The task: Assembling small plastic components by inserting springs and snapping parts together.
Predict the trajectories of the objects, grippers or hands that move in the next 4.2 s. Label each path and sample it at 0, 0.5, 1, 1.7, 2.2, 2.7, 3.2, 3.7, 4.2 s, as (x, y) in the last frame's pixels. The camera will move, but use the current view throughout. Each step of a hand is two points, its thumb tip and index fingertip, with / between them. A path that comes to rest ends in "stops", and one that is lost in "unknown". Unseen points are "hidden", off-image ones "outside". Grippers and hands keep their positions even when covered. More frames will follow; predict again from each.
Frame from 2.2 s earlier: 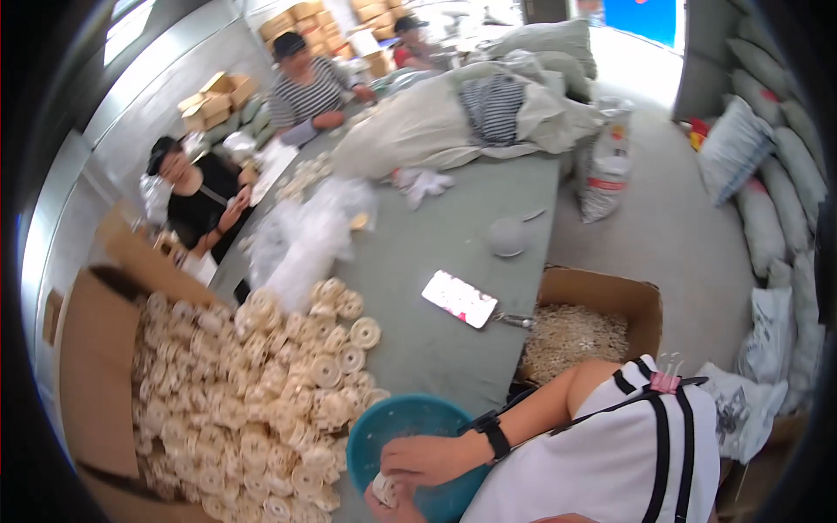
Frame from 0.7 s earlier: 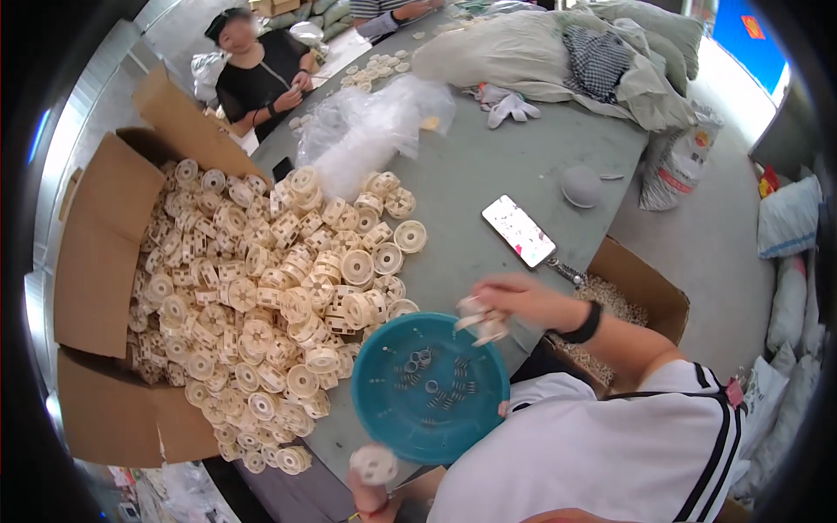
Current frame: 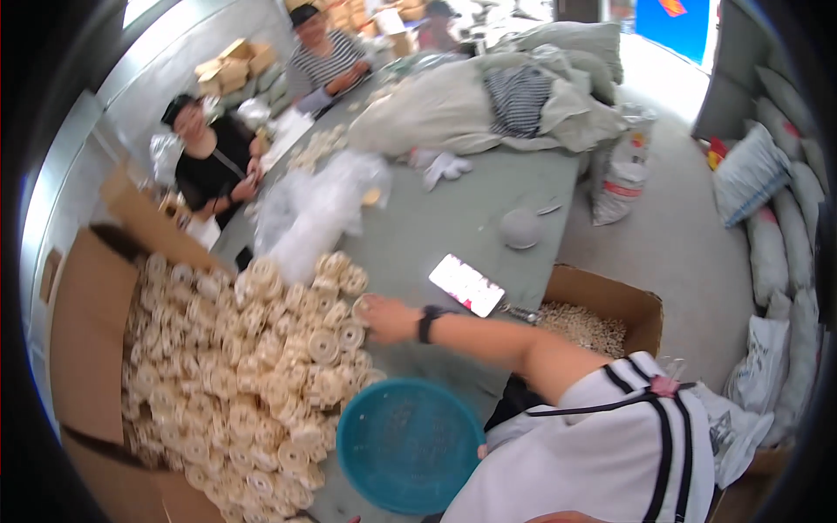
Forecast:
cream plastic wheel housing: (364, 310) (374, 402) (369, 469) (373, 459) (353, 470) outside hidden hidden hidden
cream spoked plastic insert: hidden hidden hidden hidden (394, 450) (521, 335) hidden hidden hidden
cream plastic wheel housing: (372, 378) (372, 378) (372, 378) (372, 378) (372, 378) (372, 378) (372, 378) (383, 348) (393, 465)
left hand: outside/(364, 522) (372, 478)/(354, 464) (377, 463)/(364, 453) (379, 465)/(360, 449) (401, 468)/(362, 450) outside outside (399, 480)/(406, 462) (377, 462)/(386, 441)
right hand: (378, 338)/(362, 314) (377, 400)/(366, 401) (380, 462)/(367, 450) (374, 452)/(374, 445) (387, 433)/(388, 439) (523, 319)/(519, 320) (486, 311)/(482, 308) (389, 344)/(394, 337) (414, 451)/(390, 449)

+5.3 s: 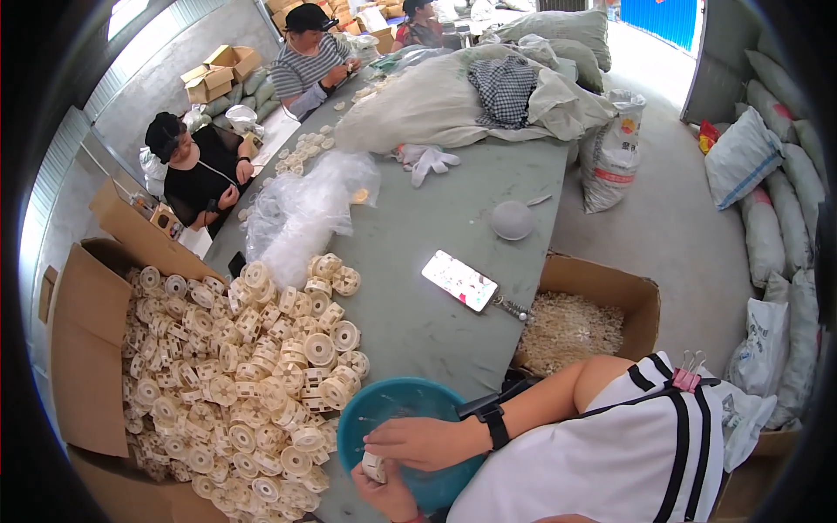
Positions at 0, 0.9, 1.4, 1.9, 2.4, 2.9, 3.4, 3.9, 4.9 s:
cream plastic wheel housing: (375, 465) (377, 465) (379, 459) (382, 460) (383, 515) hidden hidden hidden hidden
cream spoked plastic insert: hidden hidden hidden (394, 452) (494, 337) hidden hidden hidden hidden
cream plastic wheel housing: (336, 392) (336, 392) (336, 392) (336, 392) (336, 392) (336, 392) (342, 381) (368, 455) (380, 453)
left hand: (390, 455)/(374, 459) (400, 454)/(388, 456) (405, 454)/(382, 448) (372, 470)/(378, 452) outside/(392, 518) outside (404, 471)/(406, 453) (363, 448)/(366, 431) (395, 439)/(376, 429)
right hand: (398, 460)/(367, 449) (416, 451)/(370, 441) (414, 455)/(388, 446) (390, 435)/(384, 432) (486, 325)/(476, 320) (467, 307)/(465, 308) (349, 365)/(344, 354) (396, 451)/(378, 450) (395, 445)/(378, 438)

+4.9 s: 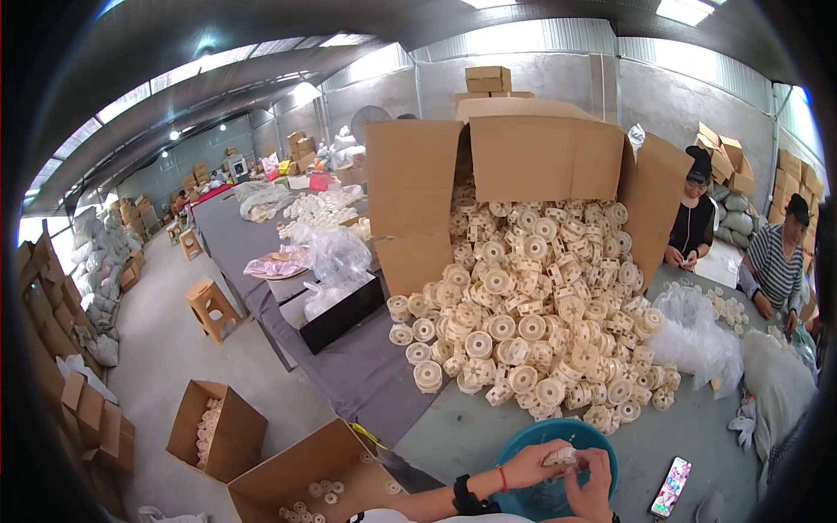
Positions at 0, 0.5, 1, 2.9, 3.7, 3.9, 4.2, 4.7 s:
cream plastic wheel housing: hidden hidden hidden (613, 414) (560, 457) (559, 453) (556, 451) (555, 462)
left hand: (566, 467)/(570, 450) (555, 477)/(562, 457) (535, 453)/(540, 458) (528, 460)/(533, 452) (567, 464)/(567, 453) (566, 462)/(567, 450) (564, 461)/(563, 448) (563, 470)/(565, 456)
right hand: (571, 469)/(579, 454) (564, 475)/(571, 460) (564, 474)/(564, 473) (606, 427)/(625, 409) (573, 469)/(577, 453) (574, 465)/(576, 454) (571, 463)/(572, 452) (563, 472)/(564, 457)

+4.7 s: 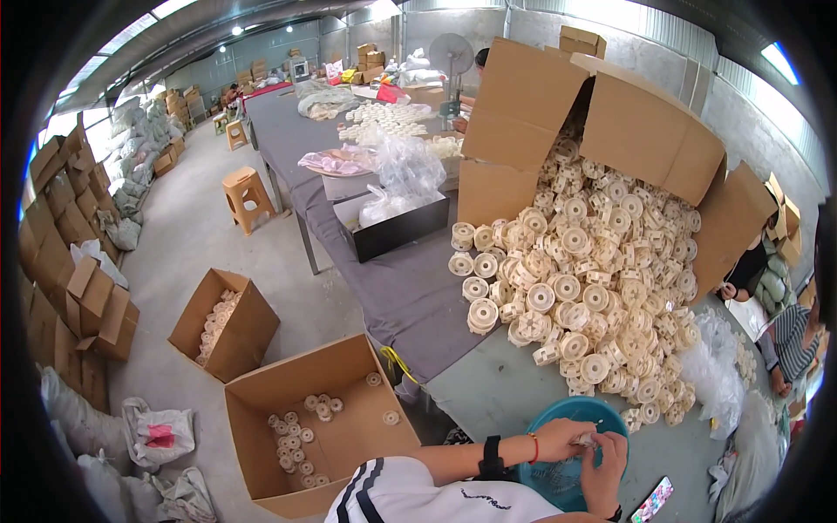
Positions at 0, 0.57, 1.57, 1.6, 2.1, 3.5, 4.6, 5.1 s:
cream plastic wheel housing: (632, 420) (632, 420) (632, 420) (632, 420) (632, 420) (565, 444) (565, 448) (544, 441)
cream spoked plastic insert: hidden hidden hidden hidden hidden hidden (574, 453) outside
left hand: (586, 451)/(592, 437) (582, 446)/(591, 433) (569, 442)/(570, 437) (560, 434)/(561, 431) (391, 405)/(385, 411) (565, 456)/(578, 439) (571, 447)/(574, 439) (538, 451)/(538, 445)
right hand: (591, 453)/(598, 438) (592, 449)/(599, 434) (606, 467)/(604, 467) (614, 473)/(611, 473) outside (573, 464)/(583, 456) (584, 450)/(588, 449) (625, 520)/outside

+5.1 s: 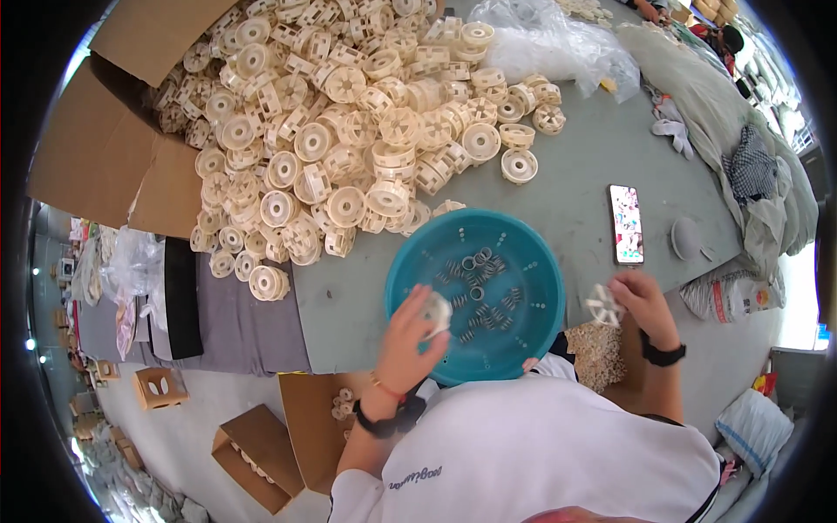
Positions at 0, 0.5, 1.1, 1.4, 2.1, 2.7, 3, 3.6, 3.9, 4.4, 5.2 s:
cream plastic wheel housing: (519, 166) (519, 166) (487, 281) (481, 298) (477, 291) (449, 295) (352, 410) hidden hidden hidden hidden
cream spoked plastic insert: hidden hidden (483, 286) (476, 304) (468, 301) (538, 304) hidden hidden hidden hidden hidden
cream plastic wheel housing: (387, 197) (387, 197) (387, 197) (387, 197) (387, 197) (387, 197) (387, 197) (386, 194) (422, 267) (459, 302) (470, 299)
cream spoked plastic insert: hidden hidden hidden hidden hidden hidden hidden hidden (423, 265) (465, 308) (475, 296)
left hand: (435, 336)/(428, 331) (340, 365)/(323, 350) (488, 306)/(473, 266) (486, 307)/(470, 285) (473, 309)/(454, 290) (437, 324)/(432, 321) (324, 397)/(318, 393) (405, 204)/(367, 179) (399, 257)/(417, 229) (474, 306)/(461, 276) (459, 315)/(449, 275)
right hand: (614, 290)/(612, 296) (568, 211)/(566, 204) (511, 269)/(499, 279) (494, 280)/(485, 277) (481, 316)/(490, 295) (561, 287)/(550, 288) (640, 328)/(641, 326) (512, 301)/(508, 275) (537, 324)/(532, 303) (490, 307)/(480, 287) (490, 286)/(491, 286)

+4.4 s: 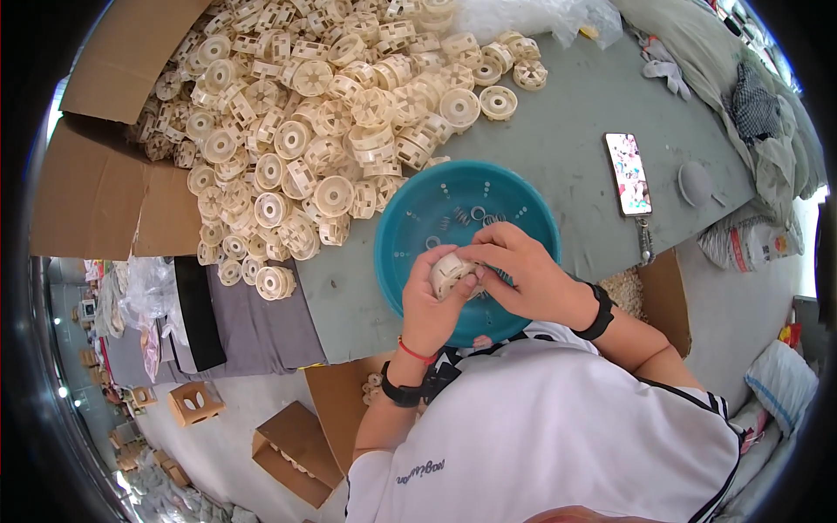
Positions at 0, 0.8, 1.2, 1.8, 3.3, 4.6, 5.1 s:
cream plastic wheel housing: (452, 275) (464, 270) (442, 258) (354, 377) hidden hidden hidden
cream spoked plastic insert: (459, 280) (468, 266) (487, 251) hidden hidden hidden hidden
cream plastic wheel housing: (333, 196) (333, 196) (333, 196) (333, 196) (461, 260) hidden hidden
cream plastic wheel housing: hidden (333, 227) (333, 227) (333, 227) (333, 227) (333, 227) (432, 264)
left hand: (470, 276)/(453, 248) (453, 289)/(440, 248) (438, 279)/(433, 265) (342, 357)/(329, 342) (473, 275)/(452, 255) (349, 254)/(322, 240) (423, 276)/(407, 249)
right hand: (484, 275)/(469, 256) (481, 254)/(485, 253) (507, 242)/(511, 239) (628, 263)/(624, 250) (485, 280)/(478, 249) (552, 251)/(541, 229) (479, 285)/(460, 249)

